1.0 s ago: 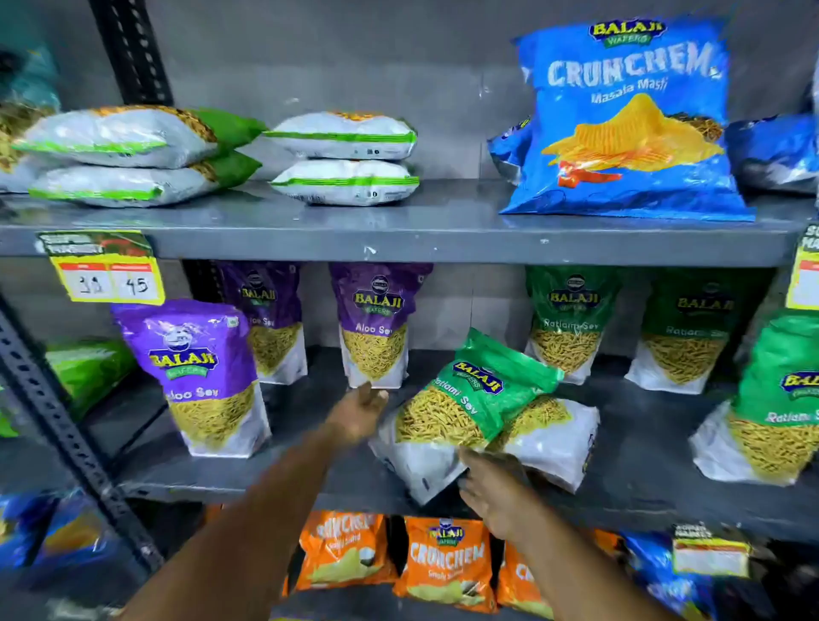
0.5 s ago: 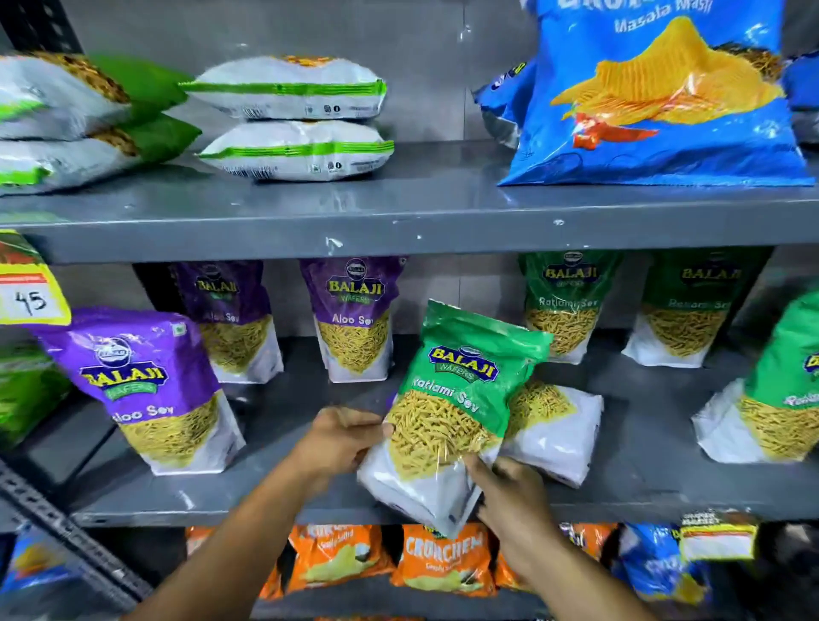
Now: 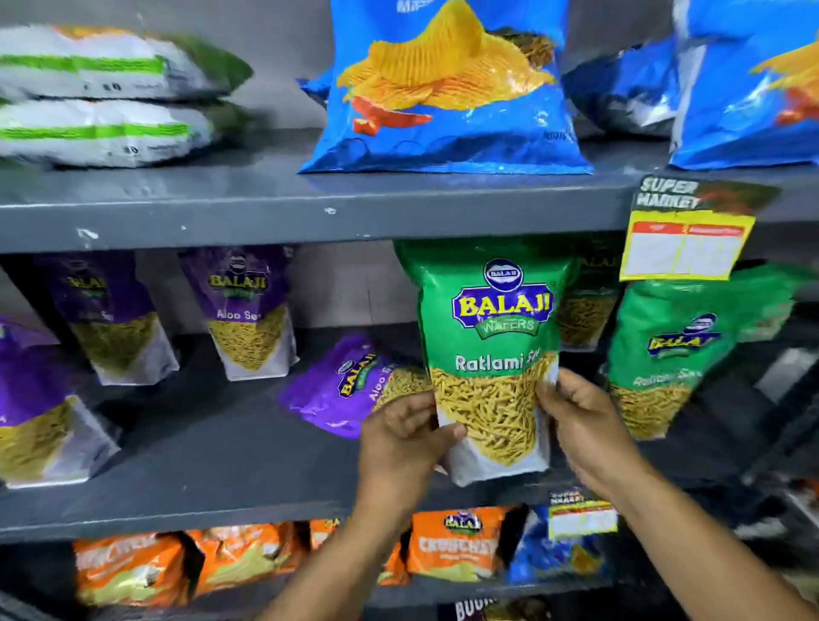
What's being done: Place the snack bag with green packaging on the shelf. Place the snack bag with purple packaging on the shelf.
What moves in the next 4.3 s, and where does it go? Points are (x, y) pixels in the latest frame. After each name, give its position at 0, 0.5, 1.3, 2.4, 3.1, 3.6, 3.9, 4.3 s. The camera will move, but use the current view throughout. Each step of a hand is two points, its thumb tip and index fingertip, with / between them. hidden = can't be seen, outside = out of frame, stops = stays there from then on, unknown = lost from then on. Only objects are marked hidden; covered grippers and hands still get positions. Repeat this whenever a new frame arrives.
green Balaji Ratlami Sev snack bag: (496, 359) (539, 360) (544, 388) stops
purple Balaji Aloo Sev snack bag: (361, 391) (361, 391) (361, 391) (357, 409) (310, 365) (320, 370) stops
left hand: (458, 434)/(452, 403) (515, 441)/(509, 416) (429, 476)/(428, 470) (381, 450)/(380, 446) (273, 408)/(280, 411) (277, 427)/(279, 396) (277, 422)/(288, 399) (303, 474)/(307, 457)
right hand: (531, 387)/(512, 377) (567, 390)/(551, 375) (533, 490)/(524, 473) (415, 375)/(422, 386) (366, 393)/(361, 388) (395, 407)/(404, 390) (382, 414)/(385, 390) (421, 445)/(416, 426)

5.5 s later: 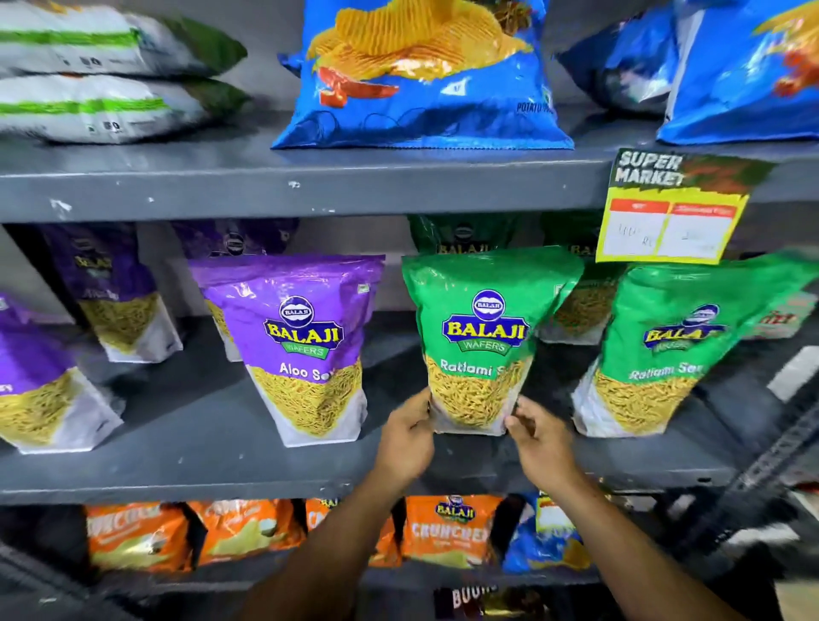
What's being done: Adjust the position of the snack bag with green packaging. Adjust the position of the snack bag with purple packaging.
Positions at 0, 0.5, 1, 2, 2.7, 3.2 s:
purple Balaji Aloo Sev snack bag: (305, 350) (305, 350) (305, 350) (230, 352) (203, 352) (200, 352)
left hand: (436, 424)/(455, 393) (435, 423)/(451, 388) (364, 445)/(360, 413) (180, 411)/(190, 385) (152, 418)/(153, 391) (154, 420)/(155, 394)
right hand: (509, 419)/(502, 413) (512, 420)/(505, 404) (482, 443)/(474, 424) (259, 439)/(260, 404) (242, 437)/(254, 398) (239, 438)/(261, 388)

